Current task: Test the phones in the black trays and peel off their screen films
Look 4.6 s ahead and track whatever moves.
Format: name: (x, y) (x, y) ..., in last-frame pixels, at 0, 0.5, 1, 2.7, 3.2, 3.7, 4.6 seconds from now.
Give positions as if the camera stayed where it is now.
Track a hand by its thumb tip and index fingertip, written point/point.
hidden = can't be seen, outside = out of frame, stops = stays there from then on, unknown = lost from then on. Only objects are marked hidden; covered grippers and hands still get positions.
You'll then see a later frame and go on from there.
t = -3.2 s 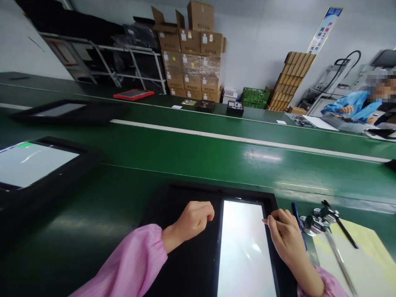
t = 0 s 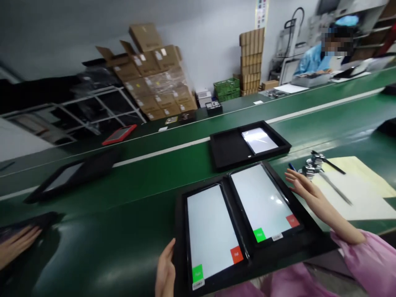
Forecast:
clear screen film: (265, 200) (265, 200) (265, 200) (264, 209) (248, 216) (251, 207) (248, 152)
right hand: (291, 182)/(281, 171) (303, 174)/(304, 165) (304, 173)/(304, 167) (290, 257)/(300, 266) unknown

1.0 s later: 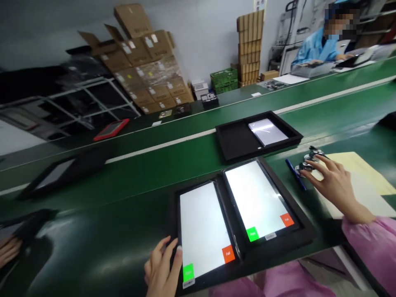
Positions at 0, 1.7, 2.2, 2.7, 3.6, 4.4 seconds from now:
clear screen film: (259, 199) (258, 207) (240, 215) (244, 205) (241, 148) (242, 159)
left hand: (173, 248)/(178, 241) (236, 260)/(239, 251) (204, 212)/(209, 221) (226, 189)/(221, 173) (206, 182)/(207, 180) unknown
right hand: (299, 169)/(300, 162) (281, 255)/(291, 263) unknown

